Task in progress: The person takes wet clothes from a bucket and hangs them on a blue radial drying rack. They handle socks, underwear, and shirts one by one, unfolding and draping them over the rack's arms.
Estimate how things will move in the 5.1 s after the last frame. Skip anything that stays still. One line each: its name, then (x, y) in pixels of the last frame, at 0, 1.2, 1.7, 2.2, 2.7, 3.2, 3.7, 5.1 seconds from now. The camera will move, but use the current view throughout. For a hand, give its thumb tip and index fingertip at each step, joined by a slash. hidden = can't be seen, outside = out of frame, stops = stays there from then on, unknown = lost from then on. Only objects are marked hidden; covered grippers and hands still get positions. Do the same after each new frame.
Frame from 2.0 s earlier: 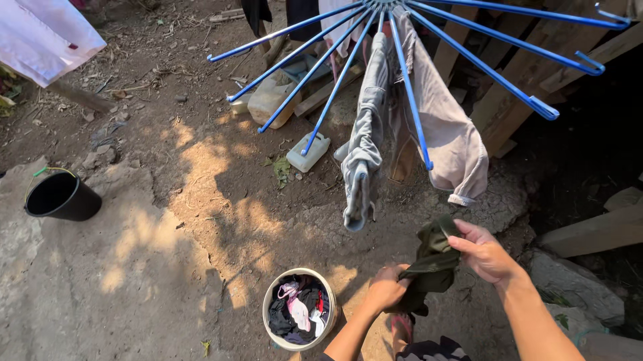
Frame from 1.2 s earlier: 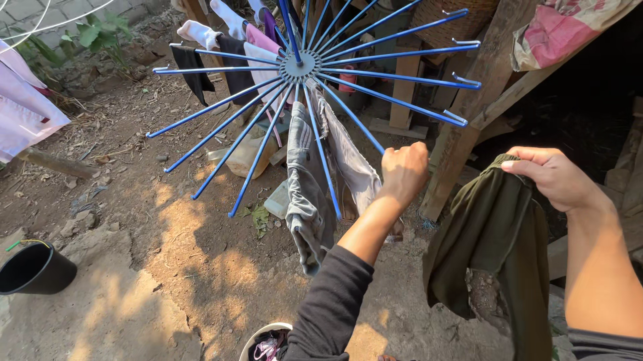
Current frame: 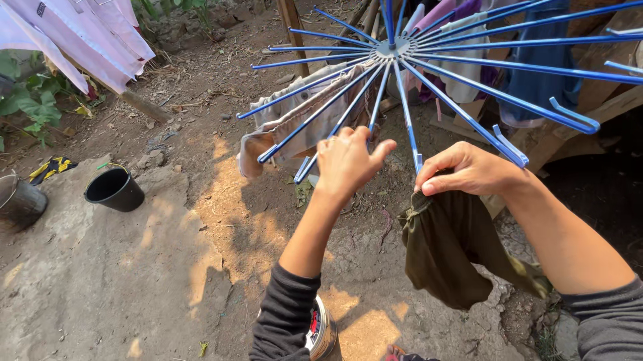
blue radial drying rack: (393, 50) (394, 49) (422, 44) stops
olive green pants: (454, 241) (410, 172) (449, 178) stops
dark gray shorts: (274, 337) (274, 337) (274, 337) (274, 337) (274, 337) (285, 354) (307, 360) (305, 336)
left hand: (381, 139)/(362, 134) (355, 155)/(359, 139) (357, 194)/(352, 171) (275, 343)/(281, 345) outside outside outside outside/(294, 331)
right hand: (428, 192)/(421, 191) (393, 70)/(397, 62) (397, 196)/(396, 189) (361, 323)/(368, 309) (306, 360)/(307, 348) outside (334, 350)/(332, 355) (318, 309)/(312, 327)

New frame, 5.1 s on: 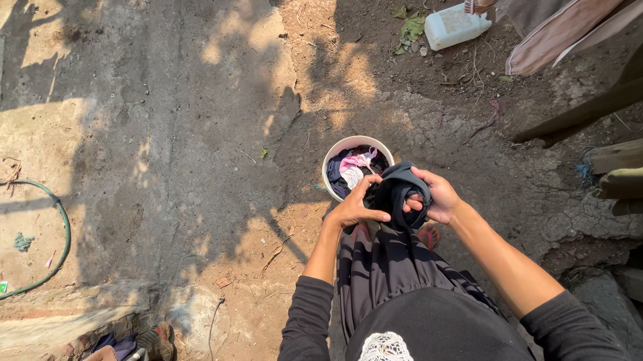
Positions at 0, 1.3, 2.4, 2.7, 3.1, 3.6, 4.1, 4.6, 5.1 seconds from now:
dark gray shorts: (402, 194) (391, 198) outside outside outside outside outside outside outside
left hand: (384, 215)/(379, 181) (340, 171)/(334, 179) (621, 282)/(610, 293) outside outside outside outside outside outside
right hand: (416, 170)/(404, 185) (466, 211)/(436, 190) outside outside outside outside outside outside outside

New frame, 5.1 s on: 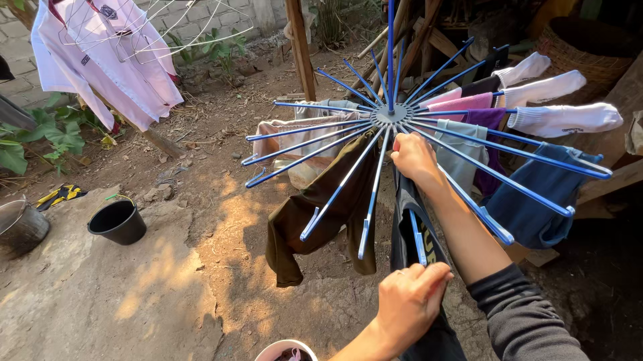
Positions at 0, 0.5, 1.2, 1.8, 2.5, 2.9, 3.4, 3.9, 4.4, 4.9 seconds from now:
dark gray shorts: (417, 241) (410, 258) (450, 252) stops
pink and white underwear: (292, 355) (292, 355) (292, 355) (292, 355) outside outside outside (367, 352) (380, 270) (396, 193)
left hand: (448, 276)/(445, 273) (402, 225)/(388, 213) outside outside outside outside outside (354, 336)/(366, 333) (351, 269)/(334, 250) (367, 219)/(365, 213)
right hand: (394, 155)/(398, 152) (399, 159)/(402, 148) outside outside outside outside outside outside (369, 237)/(368, 239) (391, 156)/(388, 155)

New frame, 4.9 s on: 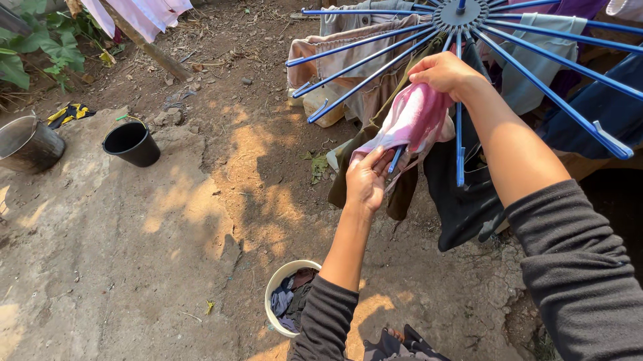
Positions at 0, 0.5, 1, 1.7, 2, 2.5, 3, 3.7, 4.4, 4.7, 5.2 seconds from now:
blue radial drying rack: (461, 13) (461, 13) (461, 13) (461, 13) (461, 13) (461, 13) (461, 13) (461, 13) (519, 12) (524, 13) (575, 9)
pink and white underwear: (410, 122) (417, 122) outside stops
white sock: (312, 322) (312, 322) (312, 322) (320, 319) (316, 310) (320, 311) (362, 277) (569, 289) outside outside outside
gray sock with red trim: (321, 305) (321, 305) (321, 305) (321, 305) (312, 319) (304, 301) (332, 299) (490, 290) (485, 225) (456, 221) (543, 275)
left hand: (376, 149)/(374, 142) (395, 168)/(405, 179) (285, 299)/(295, 298) (311, 355)/(317, 354) (305, 355)/(310, 355) (307, 313)/(309, 304) (334, 283)/(344, 280) (577, 276)/(580, 259) (488, 192)/(465, 163) (462, 188)/(456, 172) (594, 256)/(592, 245)
right hand: (412, 77)/(409, 77) (419, 90)/(421, 70) (360, 299)/(359, 284) (320, 329)/(320, 320) (327, 316)/(326, 317) (332, 319)/(325, 313) (365, 284)/(364, 276) (576, 289)/(588, 285) outside outside outside

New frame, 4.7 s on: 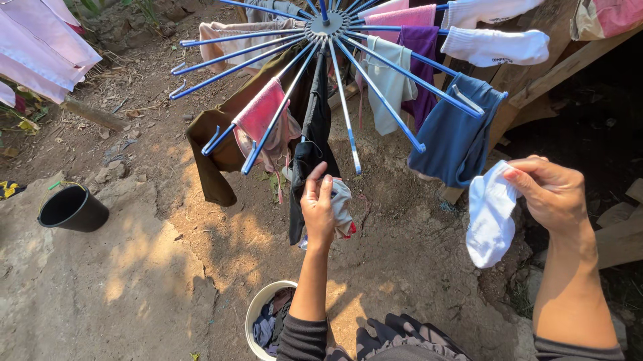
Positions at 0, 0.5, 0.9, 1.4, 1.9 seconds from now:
blue radial drying rack: (325, 24) (341, 17) (338, 20) (325, 27) (318, 27)
white sock: (491, 215) (457, 179) (535, 161) (507, 169) (501, 199)
gray sock with red trim: (341, 208) (396, 235) (406, 195) (349, 180) (270, 178)
left hand: (329, 177)/(326, 165) (414, 208)/(419, 199) (437, 160)/(404, 110) (343, 152)/(306, 120) (250, 138)/(221, 118)
right hand: (508, 174)/(505, 171) (484, 131)/(467, 140) (577, 112)/(557, 131) (525, 120)/(515, 129) (508, 147)/(504, 152)

